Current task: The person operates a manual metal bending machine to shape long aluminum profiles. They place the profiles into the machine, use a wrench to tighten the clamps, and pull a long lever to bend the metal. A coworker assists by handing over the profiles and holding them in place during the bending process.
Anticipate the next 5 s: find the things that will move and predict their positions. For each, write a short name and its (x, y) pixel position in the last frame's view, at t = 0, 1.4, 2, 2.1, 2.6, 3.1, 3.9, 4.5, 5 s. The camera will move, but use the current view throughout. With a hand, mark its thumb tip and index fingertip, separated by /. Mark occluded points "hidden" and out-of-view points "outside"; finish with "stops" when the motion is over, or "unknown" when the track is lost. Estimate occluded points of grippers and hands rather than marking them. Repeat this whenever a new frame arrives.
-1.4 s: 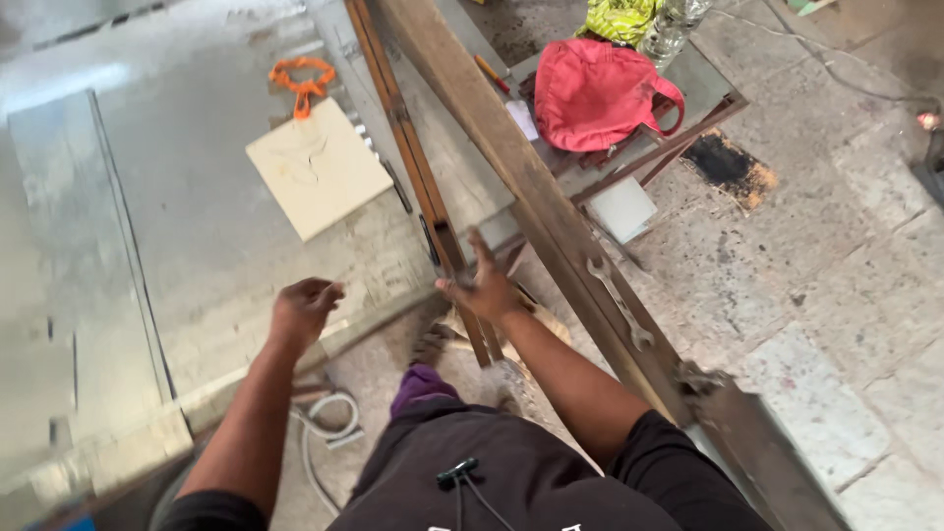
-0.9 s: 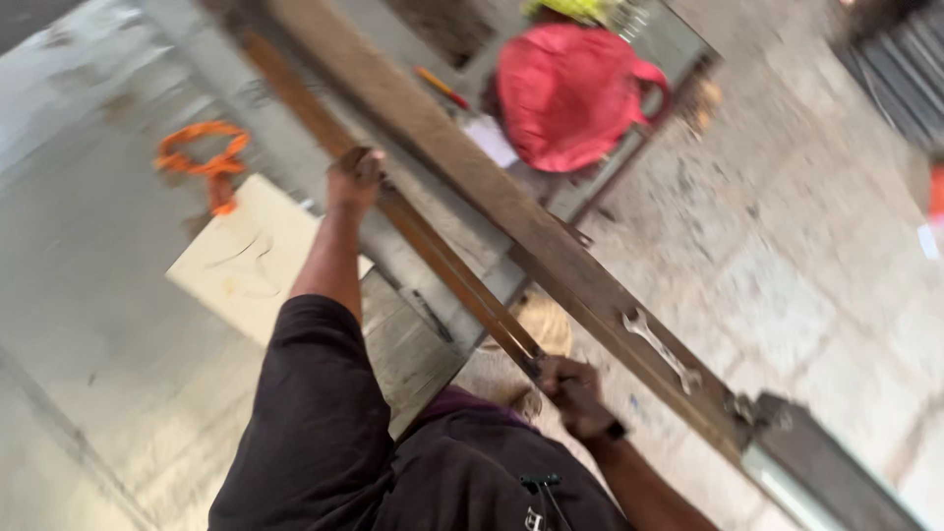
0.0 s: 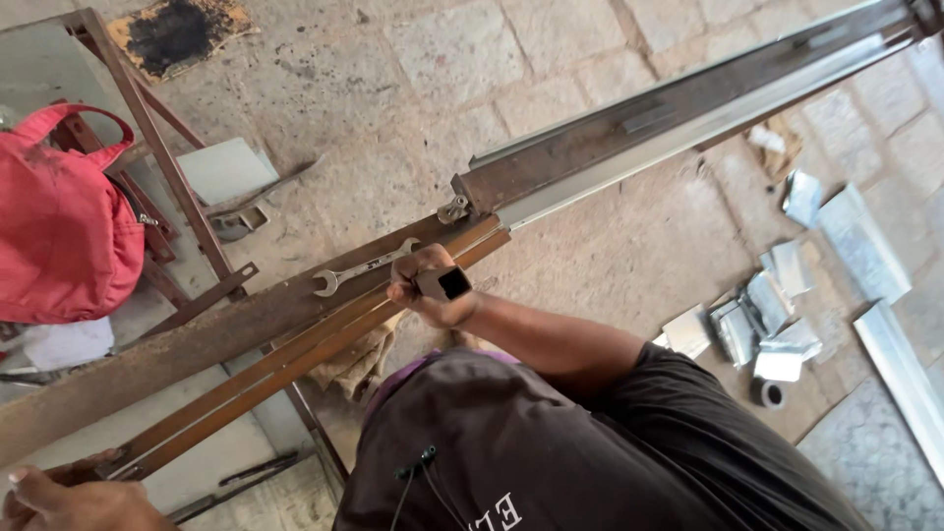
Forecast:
long rusty bending bar with square-tube lever handles: (115, 463) (443, 288) (690, 210) (744, 193) (863, 187) (915, 199) (781, 225) (688, 262) (881, 182)
metal clamp nut: (451, 211) (451, 211) (451, 211) (451, 211) (451, 211) (451, 211) (451, 211) (446, 251) (441, 284)
left hand: (23, 480)/(51, 470) (367, 300)/(362, 296) (471, 330)/(449, 306) (532, 310)/(515, 284) (634, 261)/(616, 210) (402, 282)/(387, 269) (410, 265)/(408, 259) (437, 253)/(432, 243) (426, 290)/(422, 274)
right hand: (391, 296)/(425, 291) (720, 116)/(701, 135) (754, 113)/(766, 105) (714, 141)/(734, 122) (702, 214)/(684, 219) (691, 188)/(672, 216) (697, 199)/(705, 204) (630, 160)/(632, 174) (680, 204)/(685, 223)

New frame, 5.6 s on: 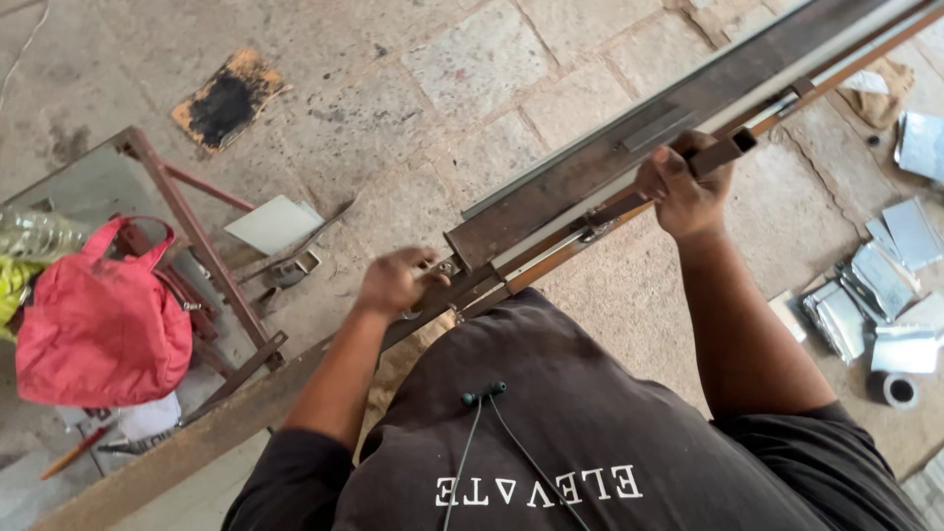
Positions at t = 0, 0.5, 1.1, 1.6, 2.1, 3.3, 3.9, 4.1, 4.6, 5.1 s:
long rusty bending bar with square-tube lever handles: (797, 94) (782, 94) (800, 88) (788, 90) (794, 93) (795, 94) (815, 99) (824, 99) (833, 103) (818, 99)
metal clamp nut: (445, 267) (437, 264) (446, 256) (444, 265) (448, 261) (452, 261) (448, 258) (449, 253) (439, 242) (439, 242)
left hand: (428, 272)/(421, 253) (434, 262)/(428, 238) (413, 255)/(416, 235) (429, 253)/(424, 242) (444, 262)/(436, 240) (433, 245)/(417, 227) (455, 265)/(446, 250) (442, 262)/(447, 245) (440, 260)/(432, 232) (435, 266)/(411, 241)
right hand: (659, 155)/(670, 180) (672, 138)/(683, 159) (681, 132)/(691, 158) (668, 131)/(679, 155) (678, 129)/(692, 153) (676, 123)/(690, 151) (677, 133)/(687, 155) (680, 131)/(683, 159) (655, 126)/(659, 147) (601, 109)/(609, 131)

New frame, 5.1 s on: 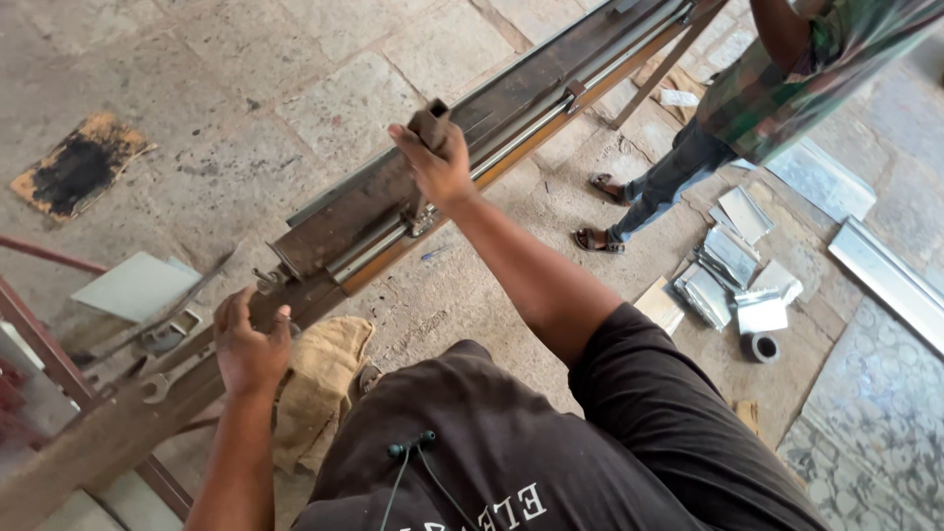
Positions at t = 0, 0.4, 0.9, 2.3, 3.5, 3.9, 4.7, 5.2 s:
long rusty bending bar with square-tube lever handles: (572, 97) (559, 96) (547, 88) (575, 93) (508, 72) (556, 74) (565, 71) (577, 76)
silver double open-ended wrench: (189, 364) (189, 364) (189, 364) (189, 364) (189, 364) (189, 364) (219, 402) (219, 417)
left hand: (287, 311)/(254, 290) (293, 342)/(257, 327) (293, 355)/(279, 359) (298, 342)/(291, 351) (202, 384)/(177, 383) (259, 346)/(236, 338) (263, 387)/(248, 373) (249, 394)/(247, 387)
right hand: (394, 133)/(411, 152) (350, 161)/(385, 180) (357, 140)/(380, 156) (395, 148)/(401, 159) (417, 223)/(433, 165) (417, 206)/(420, 172) (405, 202)/(410, 182) (410, 203)/(414, 186)

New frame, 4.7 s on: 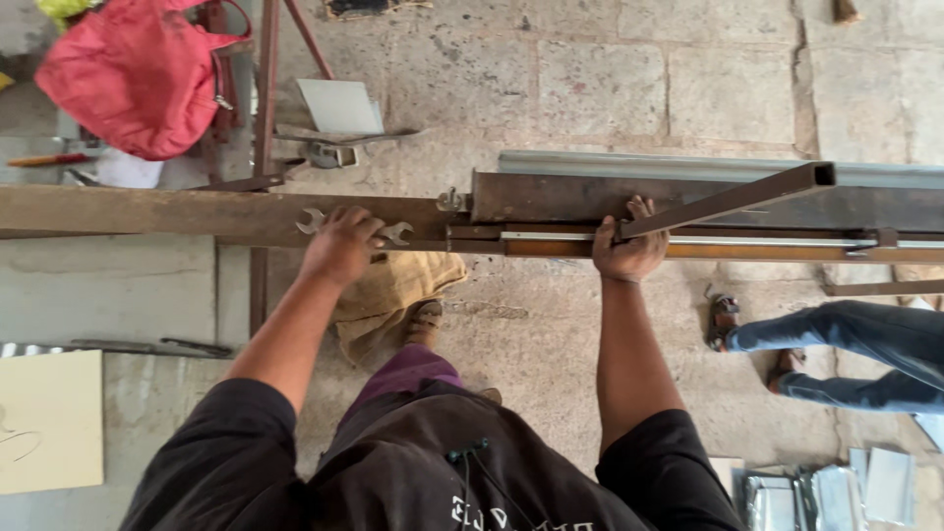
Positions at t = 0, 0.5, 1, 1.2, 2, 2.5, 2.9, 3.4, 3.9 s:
long rusty bending bar with square-tube lever handles: (879, 245) (880, 258) (898, 259) (891, 258) (878, 256) (860, 239) (866, 247) stops
silver double open-ended wrench: (354, 227) (355, 240) (397, 250) (400, 233) (380, 198) (408, 234) (412, 227) (464, 155) (397, 235)
left hand: (379, 242)/(379, 223) (375, 241)/(378, 234) (419, 248)/(417, 242) (426, 228)/(421, 227) (354, 183)/(356, 181) (383, 240)/(386, 237) (387, 229)/(392, 231) (477, 115)/(476, 122) (369, 235)/(374, 237)

